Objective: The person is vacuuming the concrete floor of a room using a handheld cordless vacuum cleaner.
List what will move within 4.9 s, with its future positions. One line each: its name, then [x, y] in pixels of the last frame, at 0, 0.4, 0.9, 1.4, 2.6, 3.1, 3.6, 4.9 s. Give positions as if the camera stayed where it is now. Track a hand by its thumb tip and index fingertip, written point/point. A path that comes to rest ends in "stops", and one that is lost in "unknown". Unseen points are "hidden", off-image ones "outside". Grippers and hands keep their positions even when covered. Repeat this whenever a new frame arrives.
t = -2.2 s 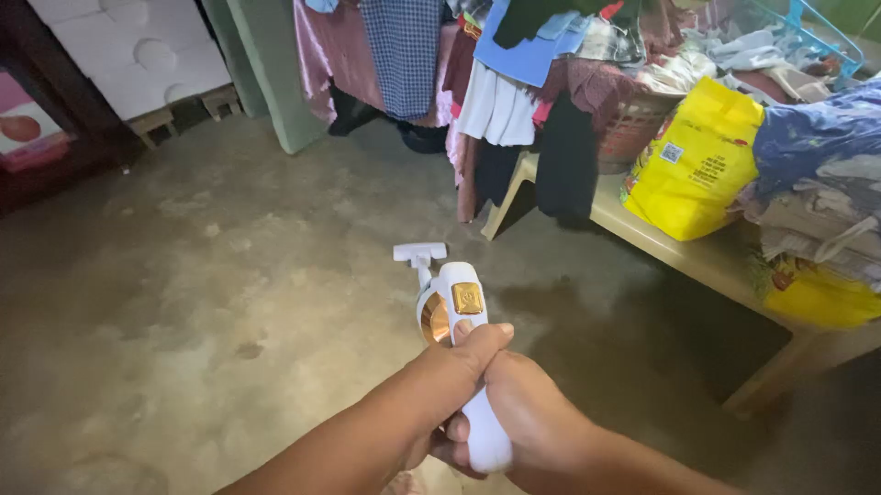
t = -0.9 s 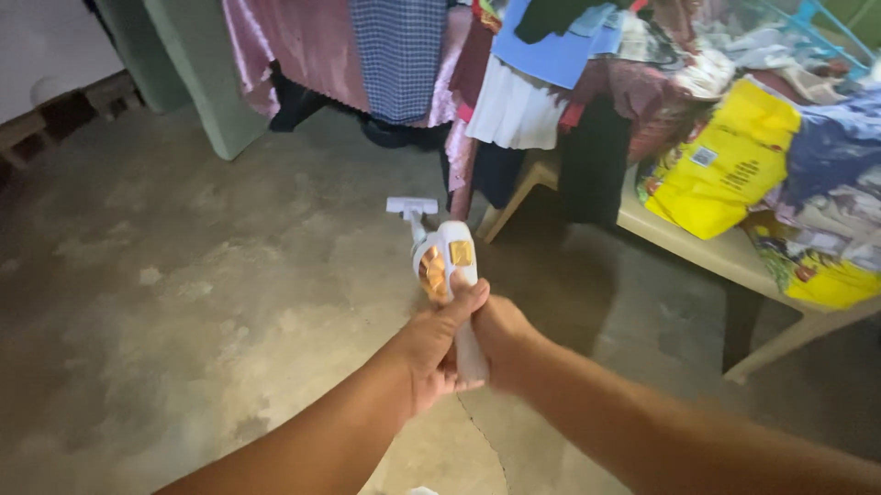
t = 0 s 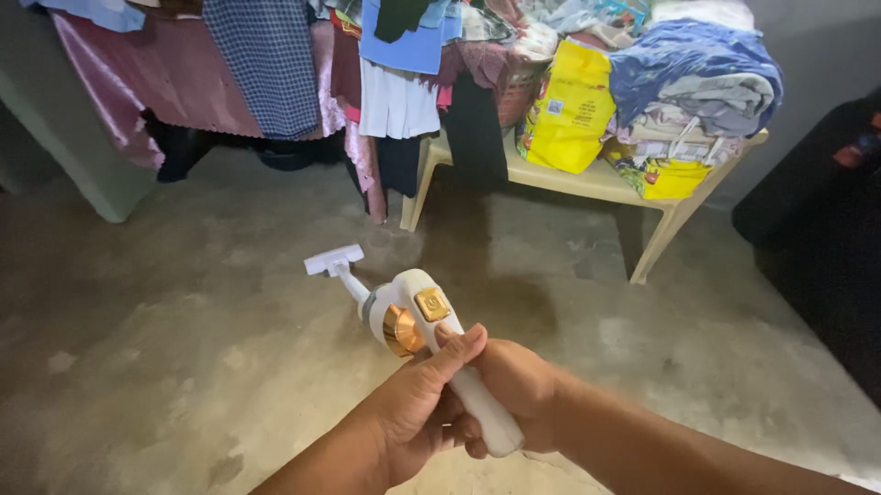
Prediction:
white and gold cordless vacuum cleaner: [402, 316] [330, 253] [269, 184] [264, 255] [180, 224] [210, 166] [189, 253] [226, 359]
left hand: [475, 327]/[484, 363] [368, 268]/[385, 301] [284, 192]/[301, 207] [289, 272]/[320, 303] [157, 252]/[208, 271] [171, 195]/[212, 204] [179, 278]/[214, 305] [202, 431]/[185, 463]
right hand: [444, 324]/[423, 377] [354, 261]/[335, 304] [281, 186]/[269, 216] [294, 275]/[275, 305] [216, 237]/[194, 272] [247, 171]/[250, 203] [216, 283]/[199, 322] [217, 444]/[179, 464]

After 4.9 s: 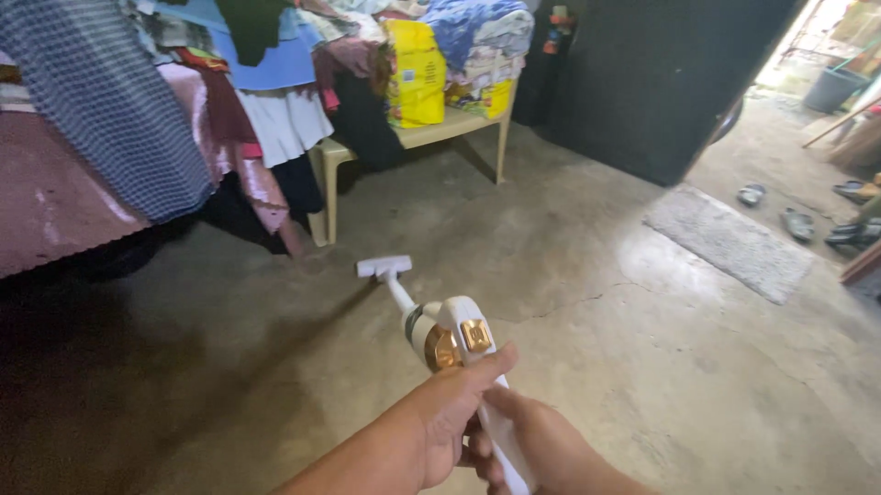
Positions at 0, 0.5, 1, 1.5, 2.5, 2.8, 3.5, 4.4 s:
white and gold cordless vacuum cleaner: [443, 338] [386, 267] [440, 349] [531, 472] [515, 319] [509, 264] [622, 320] [695, 300]
left hand: [511, 358]/[505, 398] [435, 291]/[431, 323] [502, 403]/[497, 436] outside [547, 350]/[536, 403] [527, 286]/[516, 330] [702, 341]/[678, 390] [802, 330]/[770, 361]
right hand: [492, 387]/[480, 425] [414, 289]/[395, 321] [474, 399]/[455, 431] outside [536, 344]/[519, 377] [524, 278]/[509, 307] [667, 367]/[645, 392] [751, 342]/[736, 365]

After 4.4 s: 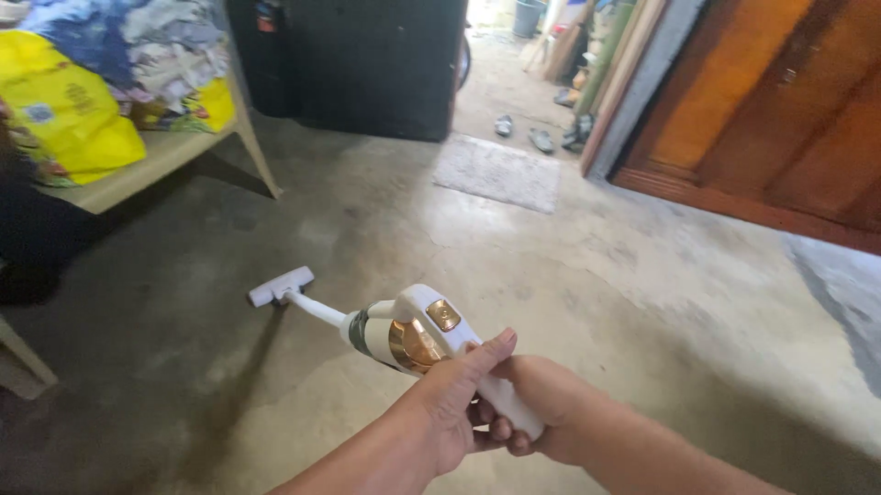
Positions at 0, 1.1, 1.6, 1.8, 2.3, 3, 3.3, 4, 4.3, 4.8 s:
white and gold cordless vacuum cleaner: [409, 334] [353, 261] [454, 342] [472, 352] [435, 282] [382, 198] [406, 202] [498, 208] [477, 195] [397, 166]
left hand: [509, 330]/[499, 371] [417, 288]/[416, 304] [538, 392]/[536, 404] [554, 409]/[553, 424] [494, 323]/[491, 340] [404, 212]/[418, 244] [434, 211]/[445, 247] [565, 215]/[569, 239] [535, 200]/[541, 222] [450, 168]/[458, 186]
right hand: [478, 355]/[472, 392] [401, 298]/[392, 317] [509, 390]/[500, 418] [526, 407]/[509, 416] [473, 325]/[459, 344] [386, 219]/[389, 235] [419, 228]/[410, 245] [557, 252]/[549, 251] [530, 236]/[521, 234] [444, 199]/[432, 196]

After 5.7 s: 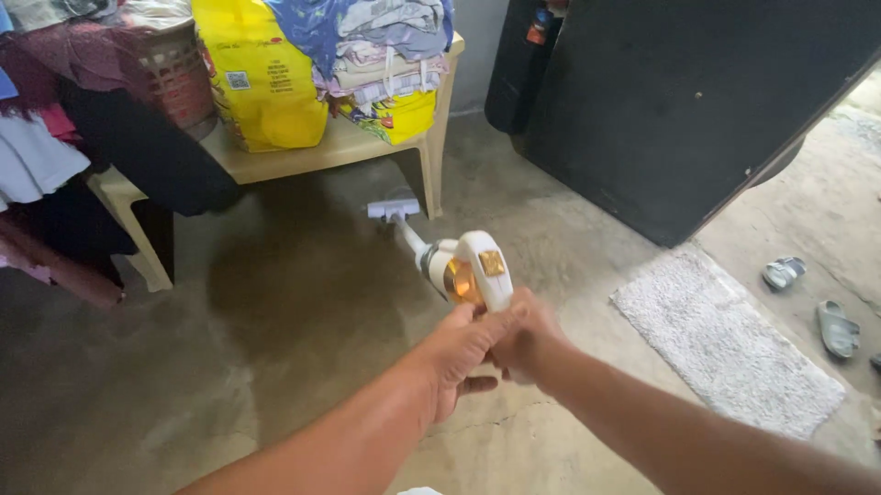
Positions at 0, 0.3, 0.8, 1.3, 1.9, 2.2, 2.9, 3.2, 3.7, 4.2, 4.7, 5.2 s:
white and gold cordless vacuum cleaner: [464, 272] [524, 340] [606, 391] [480, 265] [417, 194] [432, 194] [508, 246] [483, 244] [365, 218] [310, 193] [381, 251] [431, 289]
left hand: [519, 306]/[501, 305] [626, 388]/[602, 381] [735, 422]/[714, 425] [557, 279]/[543, 300] [463, 218]/[455, 236] [477, 213]/[472, 234] [597, 267]/[591, 283] [571, 259]/[563, 273] [437, 235]/[426, 243] [361, 215]/[348, 227] [436, 246]/[442, 259] [500, 259]/[500, 263]
right hand: [473, 328]/[482, 320] [545, 419]/[567, 395] [713, 457]/outside [510, 287]/[497, 323] [438, 209]/[435, 234] [432, 242]/[442, 254] [560, 304]/[562, 313] [542, 311]/[538, 312] [393, 267]/[398, 276] [341, 238]/[345, 243] [463, 314]/[455, 311] [549, 316]/[526, 310]

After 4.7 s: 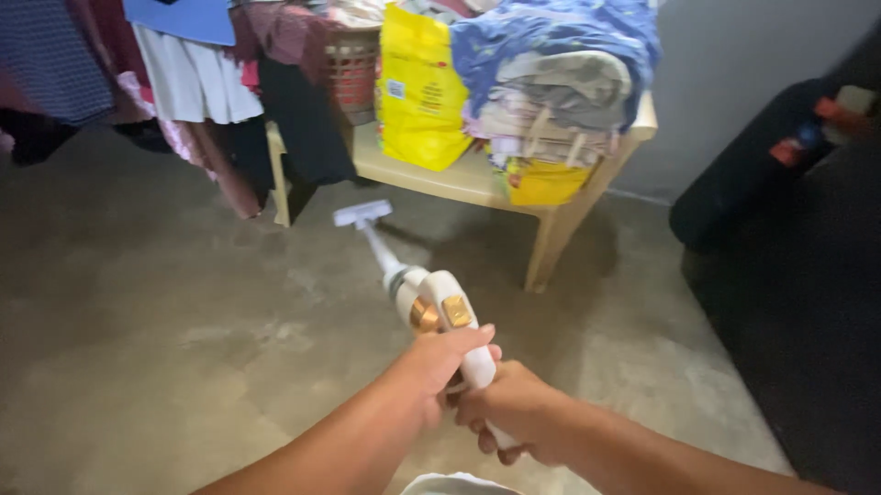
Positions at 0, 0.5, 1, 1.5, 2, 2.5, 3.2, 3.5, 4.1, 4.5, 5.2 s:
white and gold cordless vacuum cleaner: [429, 304] [441, 374] [312, 336] [139, 289] [90, 239] [151, 244] [161, 270] [96, 270] outside [12, 240] [112, 162]
left hand: [483, 331]/[488, 343] [529, 393]/[532, 394] [386, 341]/[393, 340] [209, 301]/[225, 290] [126, 279]/[112, 307] [210, 249]/[201, 262] [227, 250]/[251, 259] [152, 256]/[183, 261] [10, 261]/[53, 266] [85, 225]/[109, 235] [159, 114]/[185, 135]
right hand: [460, 418]/[459, 408] [543, 493]/[528, 463] [396, 423]/[388, 409] [213, 335]/[220, 342] [127, 279]/[143, 271] [213, 272]/[221, 280] [250, 294]/[249, 305] [173, 296]/[173, 310] [31, 291]/[47, 297] [86, 277]/[100, 279] [180, 141]/[204, 176]

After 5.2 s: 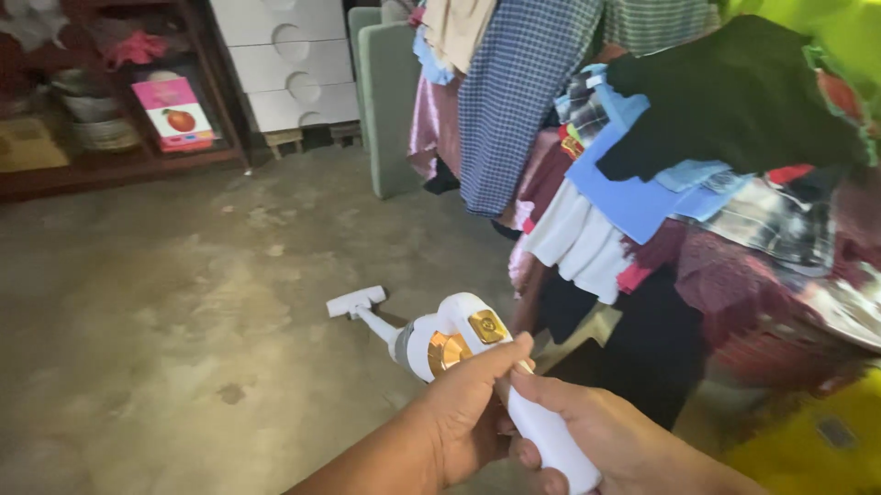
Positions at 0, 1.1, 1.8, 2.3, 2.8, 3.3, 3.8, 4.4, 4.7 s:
white and gold cordless vacuum cleaner: [450, 344] [297, 223] [387, 261] [405, 274] [298, 251] [207, 227] [209, 228] [263, 318] [246, 324]
left hand: [527, 340]/[528, 367] [337, 233]/[342, 259] [456, 262]/[458, 283] [480, 266]/[486, 295] [349, 251]/[361, 273] [254, 231]/[266, 257] [239, 234]/[259, 253] [347, 321]/[366, 337] [339, 325]/[360, 337]
right hand: [519, 372]/[505, 420] [318, 227]/[307, 265] [444, 281]/[445, 309] [461, 275]/[456, 310] [335, 250]/[336, 297] [238, 228]/[232, 267] [245, 269]/[244, 277] [335, 378]/[312, 367] [326, 381]/[320, 376]

